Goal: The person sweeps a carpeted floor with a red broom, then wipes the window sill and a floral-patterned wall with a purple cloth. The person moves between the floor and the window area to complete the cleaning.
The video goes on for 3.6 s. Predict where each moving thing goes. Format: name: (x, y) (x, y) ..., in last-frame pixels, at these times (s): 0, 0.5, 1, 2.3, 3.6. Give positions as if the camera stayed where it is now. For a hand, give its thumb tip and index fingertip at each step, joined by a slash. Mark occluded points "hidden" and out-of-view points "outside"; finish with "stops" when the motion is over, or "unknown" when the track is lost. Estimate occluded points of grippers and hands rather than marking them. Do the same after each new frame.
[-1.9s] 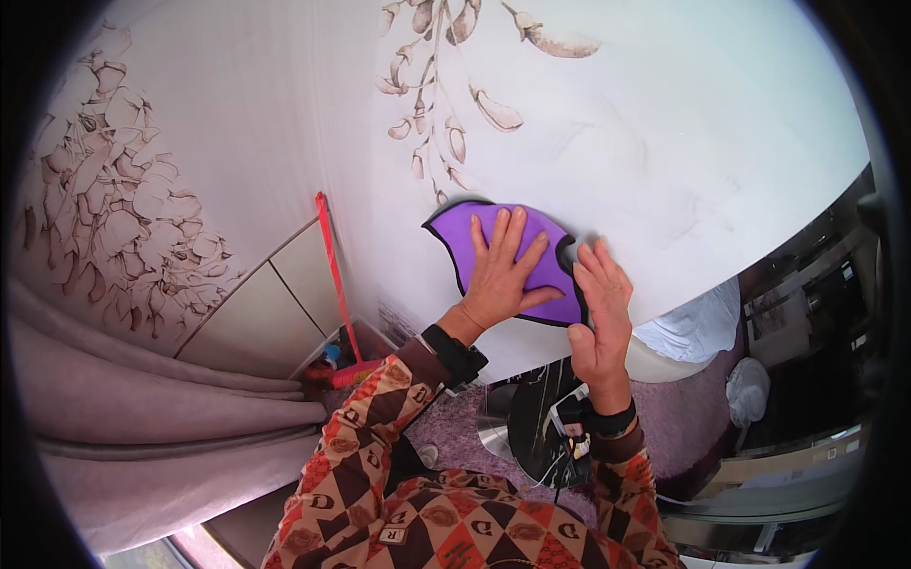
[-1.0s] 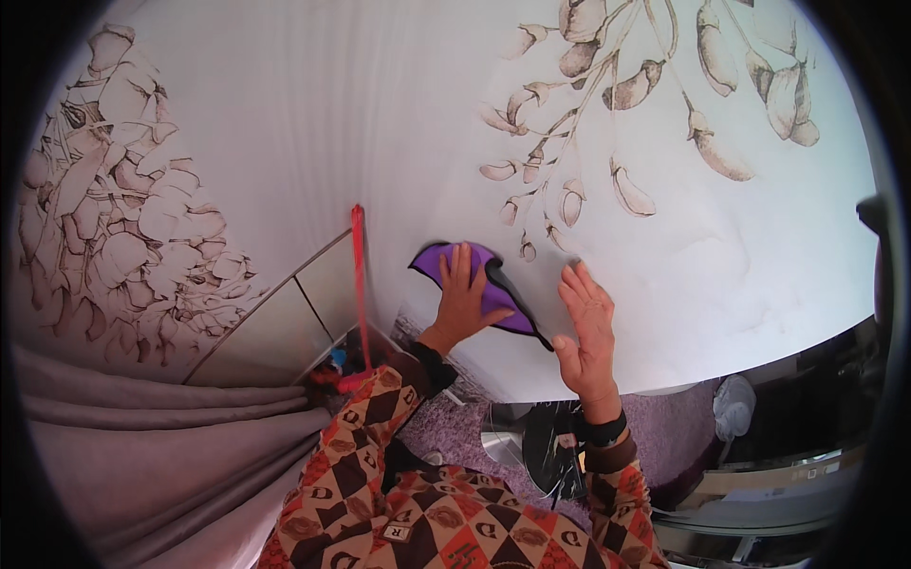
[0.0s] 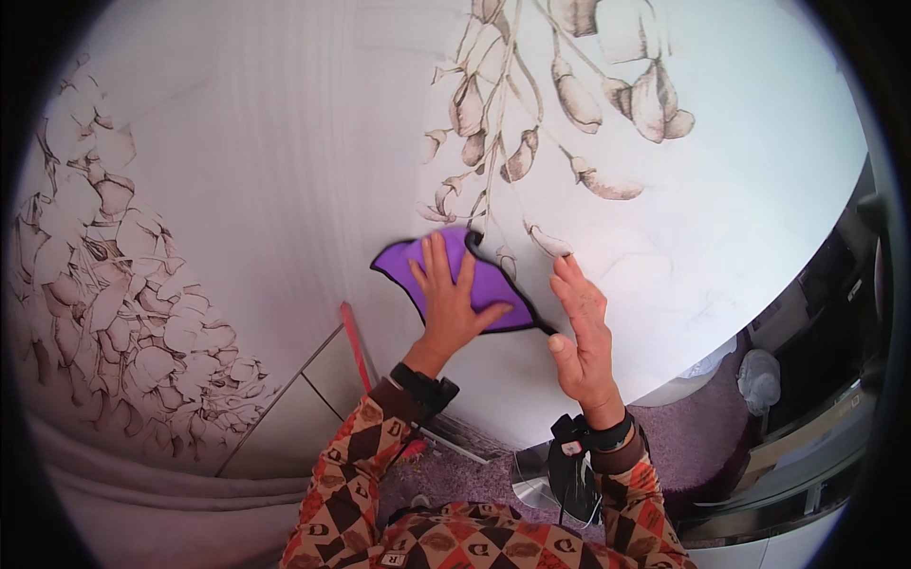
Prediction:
purple cloth with black trim: (457, 280) (531, 239) (619, 248) (553, 234) (427, 211)
left hand: (506, 304)/(464, 243) (582, 278)/(558, 195) (658, 293)/(659, 209) (600, 273)/(615, 202) (473, 228)/(458, 163)
right hand: (543, 335)/(551, 276) (651, 336)/(665, 269) (722, 349)/(735, 280) (675, 250)/(700, 197) (549, 191)/(570, 133)

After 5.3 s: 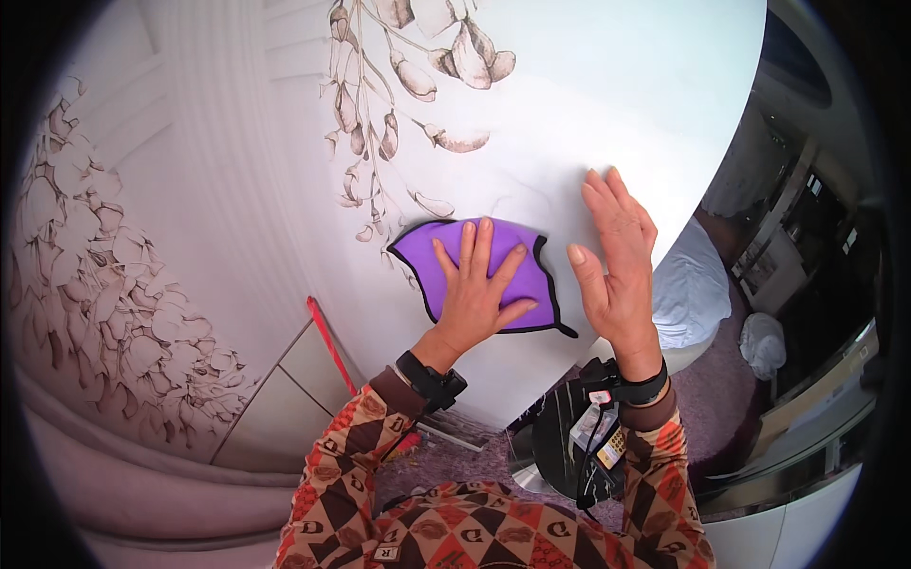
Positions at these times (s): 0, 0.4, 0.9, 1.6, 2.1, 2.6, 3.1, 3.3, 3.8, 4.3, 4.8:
purple cloth with black trim: (477, 275) (495, 268) (486, 239) (447, 235) (419, 216) (393, 190) (356, 183) (353, 212) (327, 191) (354, 182) (432, 215)
left hand: (533, 296)/(517, 235) (549, 290)/(550, 237) (528, 254)/(535, 209) (493, 245)/(491, 207) (462, 231)/(461, 184) (434, 208)/(432, 155) (396, 199)/(381, 145) (393, 225)/(378, 175) (367, 205)/(343, 153) (402, 199)/(375, 138) (483, 247)/(470, 187)
right hand: (567, 248)/(587, 189) (592, 249)/(609, 192) (591, 261)/(607, 203) (556, 249)/(579, 199) (505, 233)/(529, 183) (477, 217)/(501, 164) (421, 190)/(442, 140) (401, 203)/(420, 155) (370, 179)/(385, 132) (395, 180)/(414, 131) (509, 221)/(533, 169)

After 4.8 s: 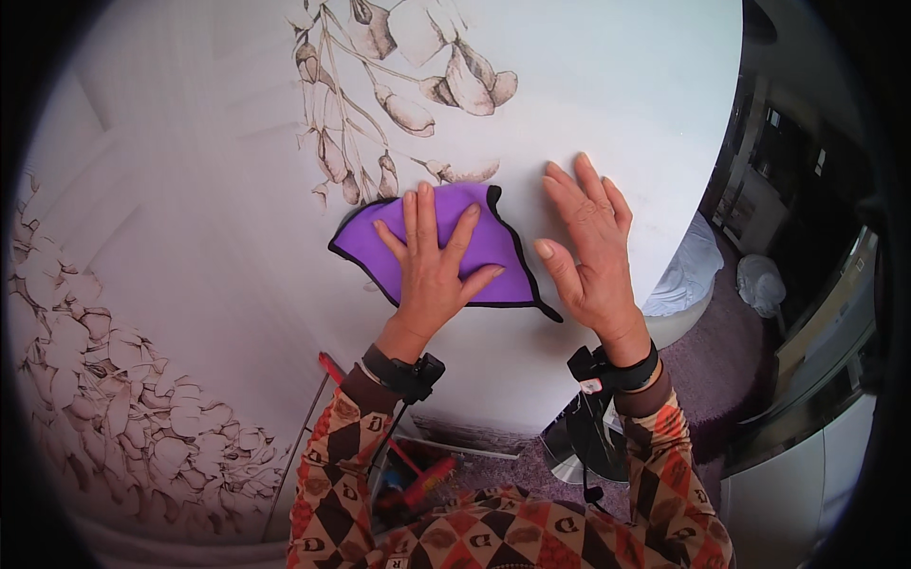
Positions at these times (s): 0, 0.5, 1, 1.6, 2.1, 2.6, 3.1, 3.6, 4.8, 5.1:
purple cloth with black trim: (438, 249) (515, 277) (522, 300) (542, 251) (533, 262) (524, 236) (478, 210) (418, 209) (481, 291) (542, 323)
left hand: (496, 270)/(473, 212) (560, 300)/(554, 252) (565, 314)/(570, 277) (446, 243)/(435, 210) (388, 233)/(366, 199) (383, 235)/(354, 200) (367, 223)/(340, 186) (329, 234)/(308, 198) (391, 277)/(361, 244) (443, 301)/(415, 266)
right hand: (532, 246)/(546, 187) (600, 272)/(611, 216) (584, 334)/(592, 290) (500, 273)/(543, 220) (478, 258)/(490, 206) (468, 248)/(469, 199) (432, 239)/(412, 181) (387, 244)/(349, 200) (452, 313)/(421, 287) (514, 334)/(490, 308)

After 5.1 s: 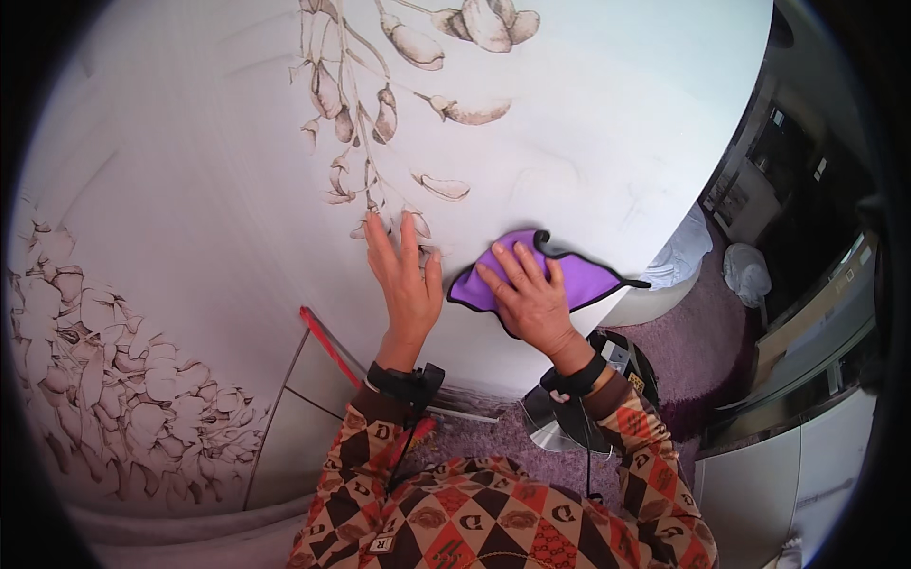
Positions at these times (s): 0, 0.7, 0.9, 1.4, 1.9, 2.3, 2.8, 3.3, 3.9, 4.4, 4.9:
purple cloth with black trim: (535, 282) (539, 277) (518, 294) (448, 293) (403, 304) (424, 310) (472, 330) (481, 351) (472, 364) (463, 373) (439, 368)
left hand: (433, 253)/(405, 213) (459, 267)/(435, 234) (443, 275)/(419, 243) (390, 283)/(370, 253) (353, 296)/(334, 273) (369, 304)/(346, 283) (408, 320)/(389, 300) (425, 341)/(410, 323) (414, 355)/(401, 339) (411, 360)/(400, 342) (393, 355)/(380, 337)
right hand: (505, 292)/(482, 263) (508, 293)/(485, 266) (485, 307)/(464, 282) (416, 304)/(398, 280) (379, 313)/(361, 294) (399, 324)/(382, 305) (452, 335)/(444, 314) (461, 352)/(464, 333) (454, 360)/(461, 344) (445, 371)/(447, 355) (424, 370)/(412, 357)

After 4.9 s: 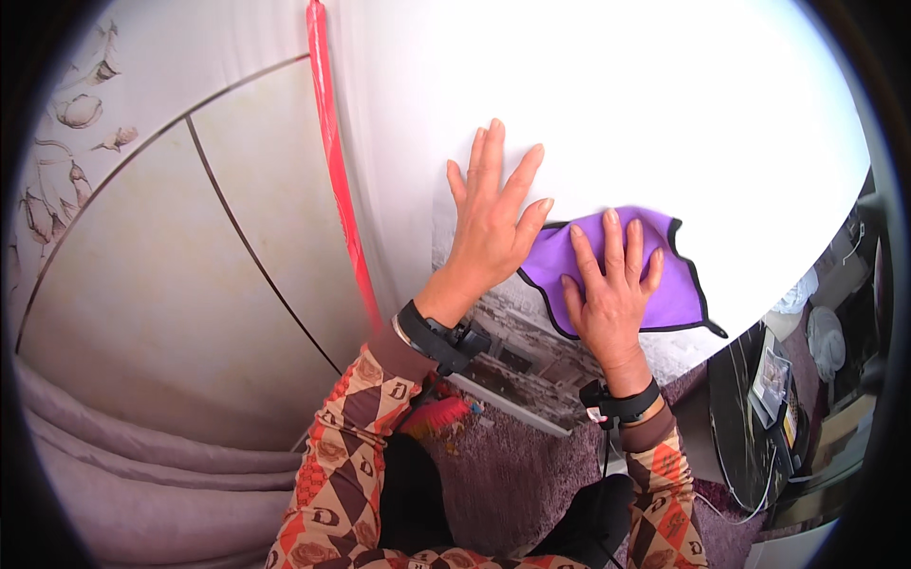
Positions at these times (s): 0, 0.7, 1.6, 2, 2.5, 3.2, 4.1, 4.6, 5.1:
purple cloth with black trim: (615, 273) (574, 218) (584, 277) (629, 311) (646, 321) (671, 320) (589, 284) (554, 267) (492, 214)
left hand: (545, 201)/(537, 149) (493, 187)/(478, 142) (490, 212)/(477, 173) (529, 221)/(516, 170) (575, 253)/(570, 194) (629, 302)/(650, 248) (523, 237)/(515, 188) (498, 236)/(488, 192) (498, 227)/(477, 181)
right hand: (573, 276)/(574, 228) (529, 227)/(513, 181) (560, 285)/(549, 243) (601, 311)/(604, 272) (610, 315)/(627, 279) (632, 314)/(662, 279) (553, 281)/(547, 239) (516, 269)/(503, 235) (503, 237)/(488, 201)

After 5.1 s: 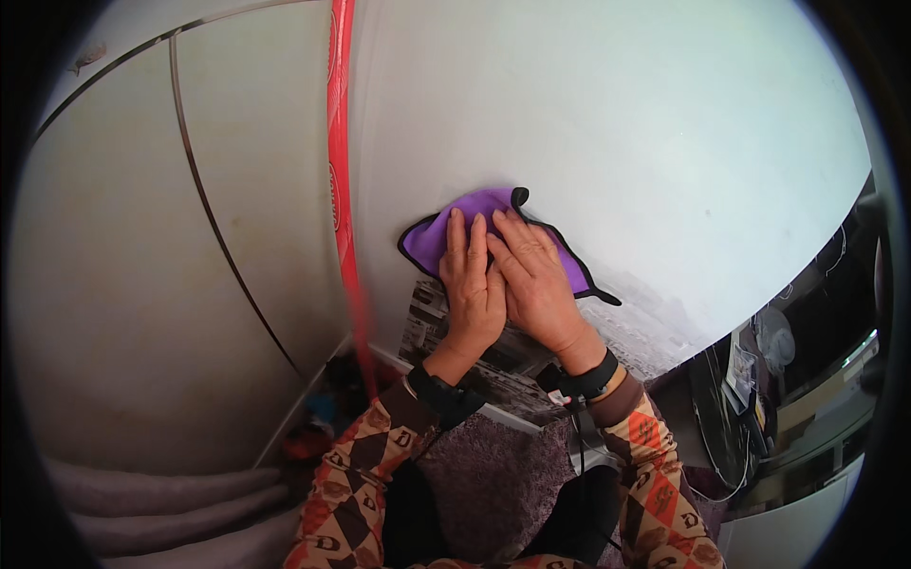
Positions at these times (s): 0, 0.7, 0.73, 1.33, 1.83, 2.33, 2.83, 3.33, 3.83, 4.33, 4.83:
purple cloth with black trim: (491, 249) (470, 275) (471, 280) (527, 301) (537, 324) (494, 301) (470, 299) (452, 291) (419, 295) (466, 276) (544, 291)
left hand: (495, 261)/(475, 217) (517, 283)/(508, 238) (515, 293)/(507, 249) (567, 333)/(584, 303) (566, 350)/(586, 324) (529, 326)/(536, 290) (510, 319)/(509, 288) (493, 308)/(481, 269) (469, 297)/(441, 260) (523, 291)/(515, 243) (588, 323)/(604, 284)
right hand: (502, 271)/(490, 237) (602, 328)/(617, 280) (602, 333)/(617, 286) (628, 338)/(652, 296) (631, 347)/(651, 301) (596, 330)/(630, 279) (549, 317)/(579, 267) (527, 307)/(547, 256) (498, 300)/(509, 248) (543, 295)/(570, 243) (617, 302)/(652, 253)

